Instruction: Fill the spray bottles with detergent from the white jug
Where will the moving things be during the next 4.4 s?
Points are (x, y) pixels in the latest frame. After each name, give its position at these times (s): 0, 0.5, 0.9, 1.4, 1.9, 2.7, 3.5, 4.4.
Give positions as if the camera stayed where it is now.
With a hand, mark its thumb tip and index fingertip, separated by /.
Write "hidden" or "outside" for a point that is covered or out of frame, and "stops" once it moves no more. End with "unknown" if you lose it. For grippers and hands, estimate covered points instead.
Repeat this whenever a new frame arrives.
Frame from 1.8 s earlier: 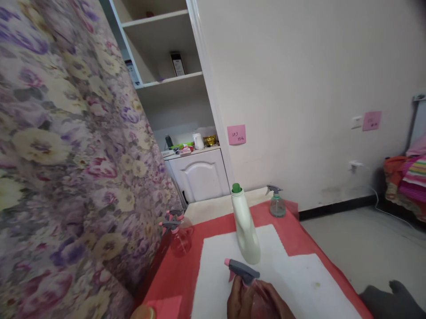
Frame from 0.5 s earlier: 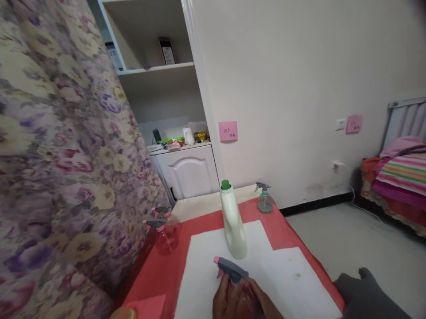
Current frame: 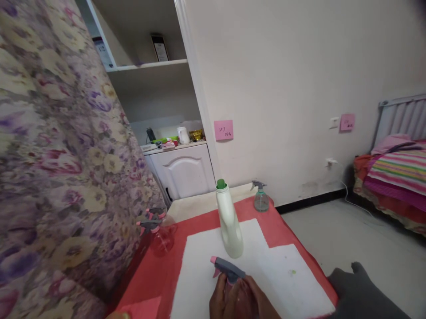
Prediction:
clear pink spray bottle body: (244, 300) (247, 304) (247, 306) (243, 308) (240, 310) (242, 306) (243, 307) (241, 312)
grey and pink spray head with tube: (228, 269) (233, 271) (232, 272) (225, 270) (208, 269) (202, 272) (205, 266) (197, 274)
left hand: (237, 282)/(234, 276) (241, 286)/(238, 274) (239, 285)/(237, 270) (236, 281)/(234, 272) (213, 273)/(216, 265) (207, 278)/(209, 270) (208, 276)/(211, 263) (202, 280)/(207, 272)
right hand: (238, 318)/(235, 280) outside/(233, 278) outside/(235, 279) unknown

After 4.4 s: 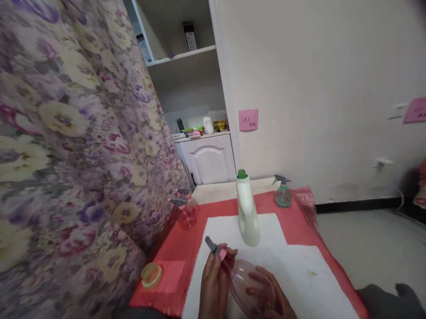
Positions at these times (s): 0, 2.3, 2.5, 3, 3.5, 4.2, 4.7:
clear pink spray bottle body: (252, 289) (255, 277) (250, 277) (215, 257) (213, 246) (218, 249) (219, 250)
grey and pink spray head with tube: (214, 248) (187, 251) (191, 254) stops
white detergent jug with green spout: (248, 210) (248, 210) (248, 210) (248, 210) (248, 210) (246, 211) (257, 216)
left hand: (219, 254)/(223, 248) (200, 263)/(205, 250) (251, 296)/(240, 257) (222, 260)/(210, 244) (213, 249)/(207, 236) (215, 253)/(212, 239) (216, 254)/(213, 240)
right hand: (272, 315)/(259, 272) (265, 278)/(251, 266) (270, 288)/(250, 265) (258, 293)/(252, 275) (257, 275)/(253, 264) (239, 217)/(242, 213) (253, 213)/(257, 214)

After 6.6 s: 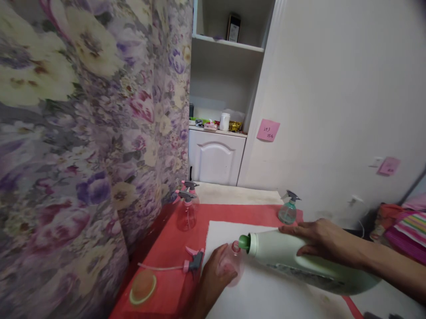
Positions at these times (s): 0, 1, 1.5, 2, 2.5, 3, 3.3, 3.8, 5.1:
white detergent jug with green spout: (308, 261) (307, 254) (307, 253) stops

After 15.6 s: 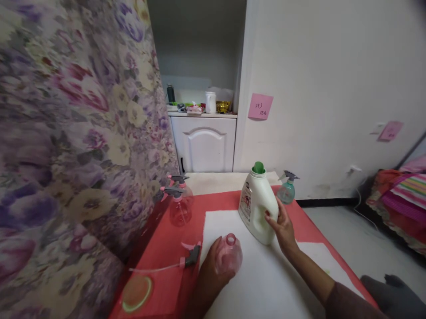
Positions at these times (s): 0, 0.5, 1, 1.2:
clear pink spray bottle body: (228, 255) (236, 255) (255, 266) (255, 265)
left hand: (233, 266)/(226, 239) (238, 265)/(229, 241) (252, 284)/(238, 252) (218, 270)/(212, 262)
right hand: (268, 213)/(277, 196) (288, 243)/(287, 228) (277, 289)/(270, 270) (280, 291)/(271, 273)

